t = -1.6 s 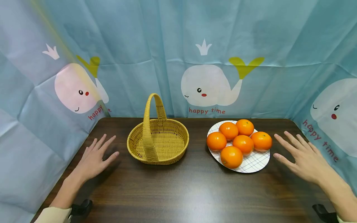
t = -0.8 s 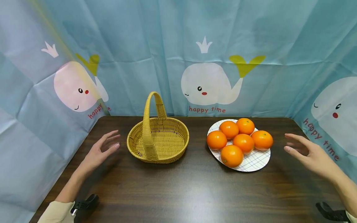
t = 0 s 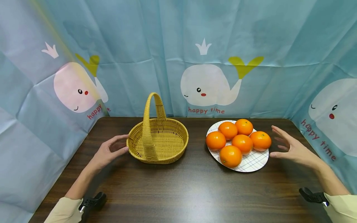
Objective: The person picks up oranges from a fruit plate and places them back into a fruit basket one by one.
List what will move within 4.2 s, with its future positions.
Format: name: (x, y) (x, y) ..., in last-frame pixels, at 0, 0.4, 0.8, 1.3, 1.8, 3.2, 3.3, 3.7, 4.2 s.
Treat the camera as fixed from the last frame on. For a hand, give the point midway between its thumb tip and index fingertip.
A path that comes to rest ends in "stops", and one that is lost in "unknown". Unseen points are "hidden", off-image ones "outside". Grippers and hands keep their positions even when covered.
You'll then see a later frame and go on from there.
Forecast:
orange: (261, 141) (261, 141) (261, 141) (270, 135) (266, 129) (220, 121) (217, 121) (206, 123) (194, 127)
right hand: (270, 140) (261, 141) (262, 141) (272, 136) (267, 130) (220, 121) (217, 121) (206, 123) (193, 126)

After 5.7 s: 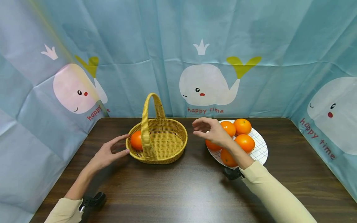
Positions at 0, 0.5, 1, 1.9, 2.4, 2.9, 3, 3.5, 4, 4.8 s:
orange: (244, 144) (244, 144) (244, 144) (244, 144) (244, 144) (244, 144) (244, 144) (249, 141) (248, 134) (233, 126)
right hand: (190, 130) (202, 129) (215, 129) (249, 136) (249, 144) (245, 145) (245, 145) (250, 142) (249, 135) (232, 126)

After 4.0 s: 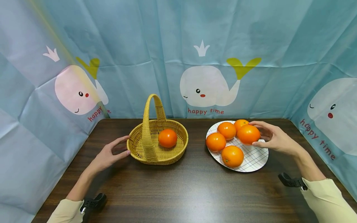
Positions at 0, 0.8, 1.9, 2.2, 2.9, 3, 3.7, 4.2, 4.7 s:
orange: (249, 134) (233, 126) (201, 127) (194, 129) (178, 137) (177, 137) (160, 145) stops
right hand: (249, 135) (233, 127) (201, 127) (193, 129) (176, 136) (174, 137) (186, 133) (201, 132) (215, 132)

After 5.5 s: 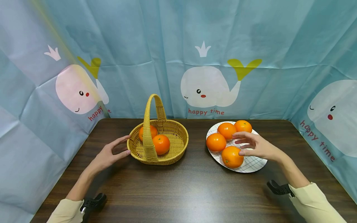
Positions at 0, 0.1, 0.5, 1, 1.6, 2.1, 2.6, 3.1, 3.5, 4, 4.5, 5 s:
orange: (233, 157) (233, 157) (233, 157) (235, 155) (237, 149) (231, 144) (220, 140) (206, 134) (193, 132) (180, 129) (178, 128) (173, 135)
right hand: (234, 146) (234, 148) (232, 155) (234, 155) (236, 150) (230, 144) (218, 138) (204, 134) (189, 132) (176, 128) (173, 128) (183, 124)

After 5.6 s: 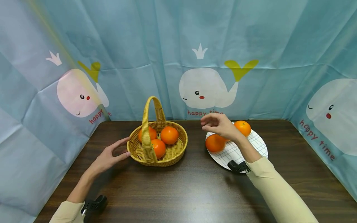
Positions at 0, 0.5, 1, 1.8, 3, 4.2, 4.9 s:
orange: (215, 143) (215, 143) (215, 143) (215, 143) (215, 143) (215, 141) (210, 136)
right hand: (199, 126) (208, 128) (215, 133) (214, 145) (215, 144) (216, 143) (209, 138)

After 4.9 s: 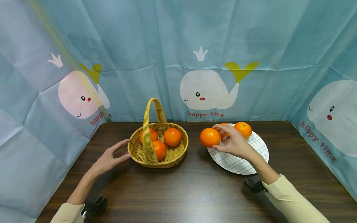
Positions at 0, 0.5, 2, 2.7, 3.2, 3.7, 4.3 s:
orange: (210, 138) (199, 134) (173, 147) (171, 151) stops
right hand: (210, 139) (199, 136) (175, 140) (194, 137) (211, 134) (222, 130) (219, 131)

